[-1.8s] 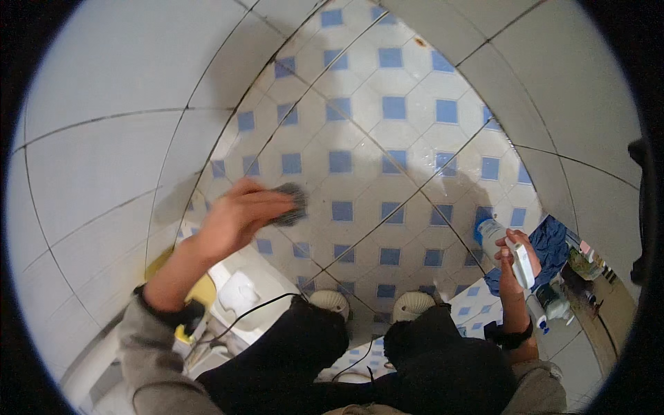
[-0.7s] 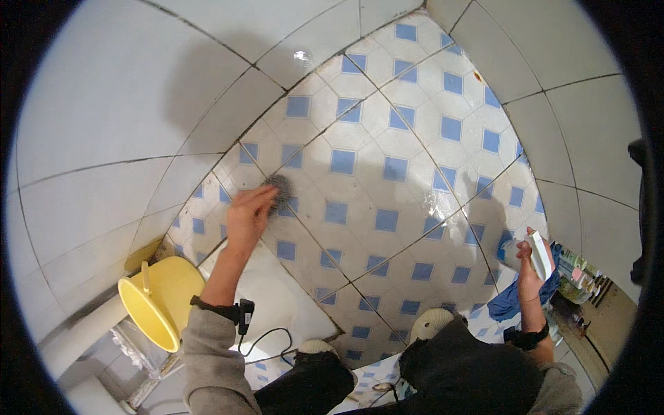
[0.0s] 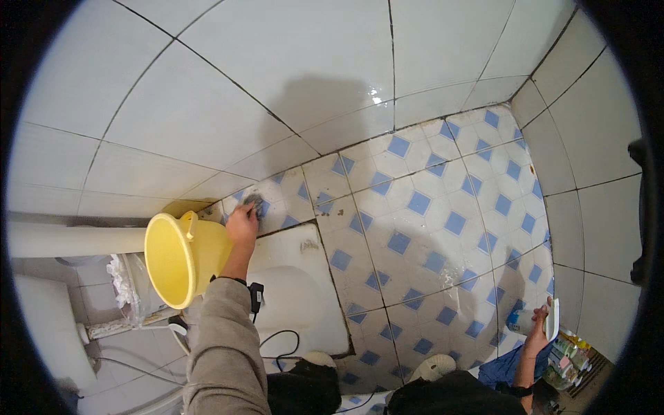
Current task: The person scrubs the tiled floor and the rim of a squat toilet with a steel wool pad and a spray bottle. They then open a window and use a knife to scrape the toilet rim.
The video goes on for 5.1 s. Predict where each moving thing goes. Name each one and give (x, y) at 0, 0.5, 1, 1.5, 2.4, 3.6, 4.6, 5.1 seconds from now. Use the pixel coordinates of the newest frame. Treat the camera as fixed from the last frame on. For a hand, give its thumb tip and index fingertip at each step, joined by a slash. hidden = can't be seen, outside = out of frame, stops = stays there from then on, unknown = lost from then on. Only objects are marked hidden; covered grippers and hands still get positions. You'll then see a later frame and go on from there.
steel wool pad: (253, 204) (323, 186) (237, 199) (242, 201) (302, 190) (432, 198) (307, 258) (209, 314)
white spray bottle with blue label: (530, 320) (528, 320) (526, 319) (530, 321) (532, 324) (534, 323) (488, 264) (450, 248)
left hand: (253, 209)/(252, 203) (319, 195)/(323, 186) (241, 204)/(241, 201) (239, 205)/(242, 196) (295, 200)/(301, 190) (423, 210)/(429, 202) (295, 262)/(310, 256) (203, 321)/(210, 308)
right hand: (543, 308)/(549, 297) (543, 303)/(549, 292) (539, 309)/(545, 299) (547, 311)/(553, 301) (543, 318)/(549, 310) (540, 315)/(545, 307) (472, 273)/(477, 254) (431, 251)/(435, 231)

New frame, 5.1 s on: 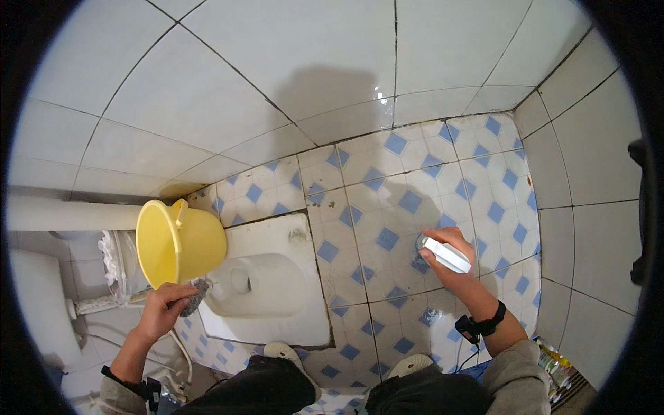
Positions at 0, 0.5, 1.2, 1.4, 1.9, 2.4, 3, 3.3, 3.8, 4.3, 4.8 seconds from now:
steel wool pad: (194, 296) (312, 117) (344, 135) (399, 110) (314, 141) (262, 224) (269, 236) (283, 248) (350, 249) (461, 129) (385, 125)
white spray bottle with blue label: (437, 250) (439, 252) (427, 252) (427, 252) (431, 251) (442, 245) (369, 228) stops
left hand: (188, 302)/(195, 290) (294, 142)/(310, 129) (343, 150)/(347, 143) (387, 122)/(390, 117) (300, 155)/(301, 152) (256, 227)/(258, 216) (256, 230)/(275, 215) (273, 243)/(291, 225) (247, 279)/(263, 255) (121, 322)/(125, 310) (158, 344)/(158, 338)
right hand: (418, 251)/(423, 231) (418, 251)/(423, 233) (415, 259)/(418, 233) (414, 258)/(417, 233) (418, 257)/(425, 231) (419, 240)/(424, 227) (385, 235)/(403, 205) (394, 307)/(405, 251) (343, 263)/(346, 195) (469, 115)/(469, 120) (392, 119)/(392, 119)

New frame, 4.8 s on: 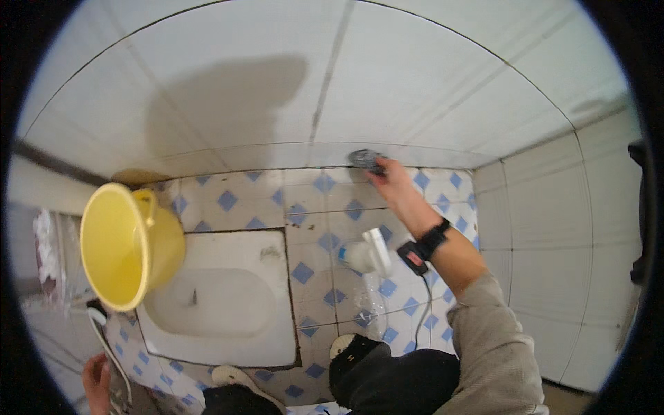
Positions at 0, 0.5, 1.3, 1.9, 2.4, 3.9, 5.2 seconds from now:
steel wool pad: (366, 161) (324, 106) (279, 129) (424, 196) (411, 179) (415, 174) (399, 185)
white spray bottle with blue label: (363, 255) (363, 255) (363, 255) (363, 255) (363, 255) (363, 255) (284, 247)
yellow plastic bucket: (130, 245) (130, 245) (126, 243) (199, 260) (174, 298) (111, 348) (104, 360)
left hand: (105, 368)/(101, 358) (109, 298)/(106, 293) (124, 292)/(128, 280) (163, 310)/(159, 280) (147, 340)/(139, 311) (84, 365)/(83, 362) (293, 210)/(283, 209)
right hand: (376, 157)/(373, 156) (351, 129)/(327, 112) (306, 135)/(275, 130) (433, 205)/(423, 189) (419, 182)/(411, 162) (415, 177)/(412, 157) (403, 187)/(401, 167)

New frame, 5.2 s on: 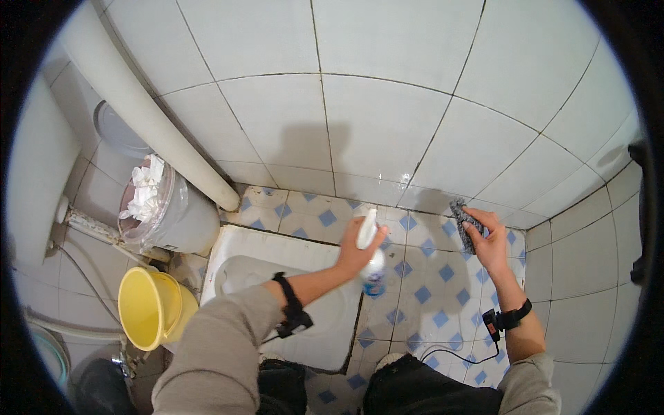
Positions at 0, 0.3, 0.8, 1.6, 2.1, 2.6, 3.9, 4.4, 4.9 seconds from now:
steel wool pad: (464, 224) (445, 218) (376, 172) (259, 101) (236, 127) (271, 166) (267, 173) (278, 175) (239, 57)
white spray bottle with blue label: (371, 257) (290, 248) (261, 232) (220, 230) (223, 229) (223, 230) (223, 231) (225, 228) (227, 225)
left hand: (385, 232)/(375, 231) (305, 210)/(305, 219) (268, 206)/(270, 212) (225, 219)/(222, 213) (228, 224)/(227, 218) (228, 225)/(227, 222) (231, 226)/(226, 218) stops
right hand: (467, 226)/(467, 210) (450, 223)/(446, 206) (399, 191)/(371, 176) (289, 113)/(269, 106) (257, 130)/(243, 128) (280, 174)/(274, 170) (277, 178)/(270, 171) (293, 181)/(282, 173) (274, 88)/(248, 78)

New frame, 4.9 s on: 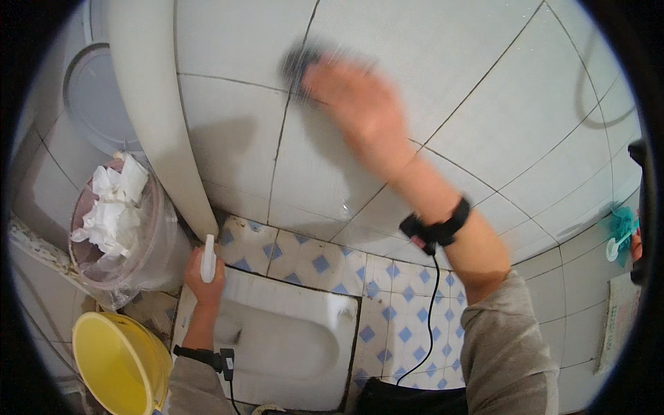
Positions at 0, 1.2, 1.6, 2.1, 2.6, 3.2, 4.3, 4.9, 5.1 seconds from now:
steel wool pad: (314, 71) (469, 148) (371, 241) (322, 239) (252, 191) (227, 193) (252, 260) (222, 252) (302, 245)
white spray bottle with blue label: (209, 261) (199, 265) (200, 265) (206, 263) (208, 265) (207, 269) (197, 276) stops
left hand: (216, 261)/(211, 250) (209, 262)/(206, 248) (209, 261)/(205, 248) (214, 261)/(210, 249) (215, 261)/(211, 249) (214, 263)/(210, 250) (206, 269)/(197, 252) (206, 268)/(203, 258) (205, 270)/(201, 256)
right hand: (340, 126)/(319, 103) (455, 189)/(449, 178) (385, 248)/(371, 241) (332, 251)/(318, 242) (278, 204)/(256, 194) (243, 206)/(227, 195) (270, 268)/(254, 260) (241, 261)/(226, 253) (307, 258)/(294, 248)

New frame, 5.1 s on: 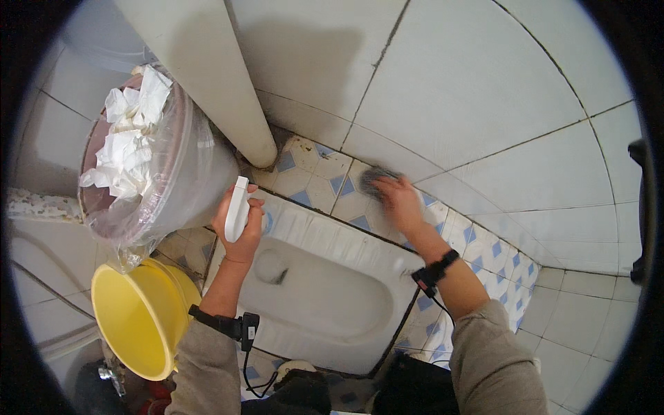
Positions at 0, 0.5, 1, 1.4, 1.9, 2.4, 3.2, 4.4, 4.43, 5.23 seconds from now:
steel wool pad: (377, 183) (294, 146) (297, 146) (409, 202) (339, 164) (458, 268) (463, 240) (396, 286) (394, 296) (326, 226)
white spray bottle with blue label: (240, 213) (240, 212) (240, 213) (240, 211) (234, 213) (238, 210) (238, 208) (234, 200) (234, 201) (244, 202)
left hand: (252, 204)/(248, 187) (254, 205)/(246, 185) (253, 205)/(249, 188) (249, 203)/(250, 190) (242, 206)/(239, 191) (244, 201)/(244, 186) (246, 199)/(244, 185) (244, 193)/(240, 176) (244, 193)/(240, 176) (250, 191)/(250, 175)
right hand: (380, 199)/(366, 184) (306, 163)/(296, 151) (313, 166)/(300, 154) (421, 219)/(411, 203) (345, 186)/(339, 167) (464, 277)/(449, 264) (464, 258)/(459, 241) (411, 296)/(398, 290) (408, 304)/(395, 299) (339, 245)/(325, 235)

